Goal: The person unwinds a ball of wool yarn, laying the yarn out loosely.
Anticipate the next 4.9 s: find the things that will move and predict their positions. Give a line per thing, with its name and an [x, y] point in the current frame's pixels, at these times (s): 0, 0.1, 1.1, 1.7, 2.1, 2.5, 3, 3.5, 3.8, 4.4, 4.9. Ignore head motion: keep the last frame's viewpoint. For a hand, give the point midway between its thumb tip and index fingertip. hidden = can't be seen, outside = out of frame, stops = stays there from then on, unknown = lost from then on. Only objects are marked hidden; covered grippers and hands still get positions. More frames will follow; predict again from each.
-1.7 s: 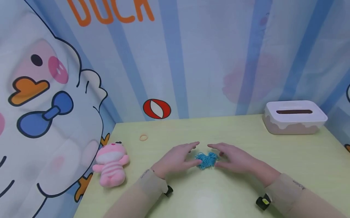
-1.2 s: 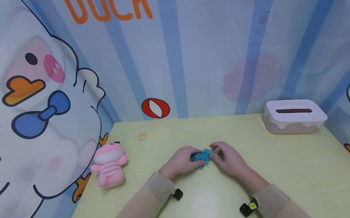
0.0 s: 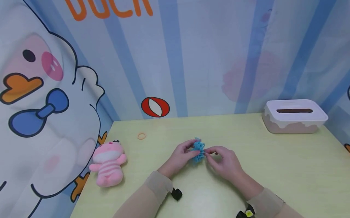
ball of blue wool yarn: [199, 151] [198, 151] [192, 154] [189, 151] [187, 149] [187, 149] [186, 149] stops
left hand: [198, 143] [198, 143] [198, 144] [193, 140] [193, 142] [193, 143] [191, 141] [190, 140] [191, 139] [190, 139] [189, 137]
right hand: [203, 150] [204, 151] [208, 149] [211, 148] [215, 146] [219, 145] [224, 144] [230, 143] [233, 143] [238, 141] [239, 140]

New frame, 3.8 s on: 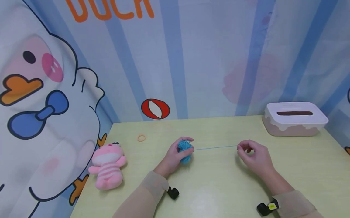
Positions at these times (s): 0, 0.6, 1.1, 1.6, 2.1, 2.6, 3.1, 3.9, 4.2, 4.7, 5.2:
left hand: [192, 141] [190, 141] [189, 139] [193, 141] [193, 142] [191, 140] [191, 141] [186, 138] stops
right hand: [233, 145] [239, 143] [240, 143] [223, 145] [197, 150] [205, 146] [219, 142] [238, 138] [244, 142] [238, 141] [195, 148]

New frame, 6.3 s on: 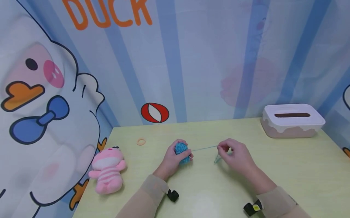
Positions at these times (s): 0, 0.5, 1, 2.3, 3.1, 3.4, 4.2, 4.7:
right hand: [215, 145] [232, 143] [243, 145] [193, 150] [218, 141] [228, 140] [248, 142] [244, 146]

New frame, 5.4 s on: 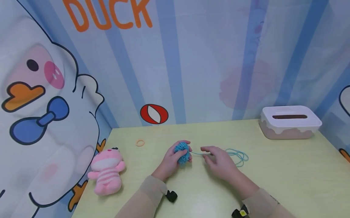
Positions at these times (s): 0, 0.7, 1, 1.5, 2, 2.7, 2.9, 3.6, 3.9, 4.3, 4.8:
ball of blue wool yarn: [183, 153] [182, 152] [182, 152] [179, 151] [177, 149] [174, 148] [176, 149] [179, 151] stops
right hand: [200, 149] [197, 149] [206, 145] [221, 142] [232, 141] [245, 144] [244, 147] [208, 145] [189, 150] [197, 148] [219, 140]

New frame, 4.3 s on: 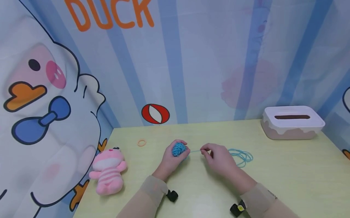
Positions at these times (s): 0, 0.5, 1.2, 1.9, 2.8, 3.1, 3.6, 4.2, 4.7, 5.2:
right hand: [199, 148] [221, 140] [242, 139] [243, 147] [192, 150] [192, 149] [195, 150] [211, 143] [224, 142] [234, 140]

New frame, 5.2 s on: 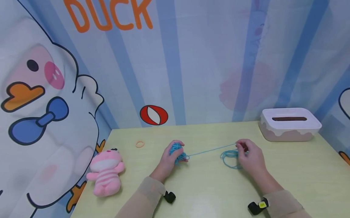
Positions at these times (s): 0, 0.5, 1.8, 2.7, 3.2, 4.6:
right hand: [232, 142] [243, 143] [192, 151] [202, 149] [216, 146] [223, 143]

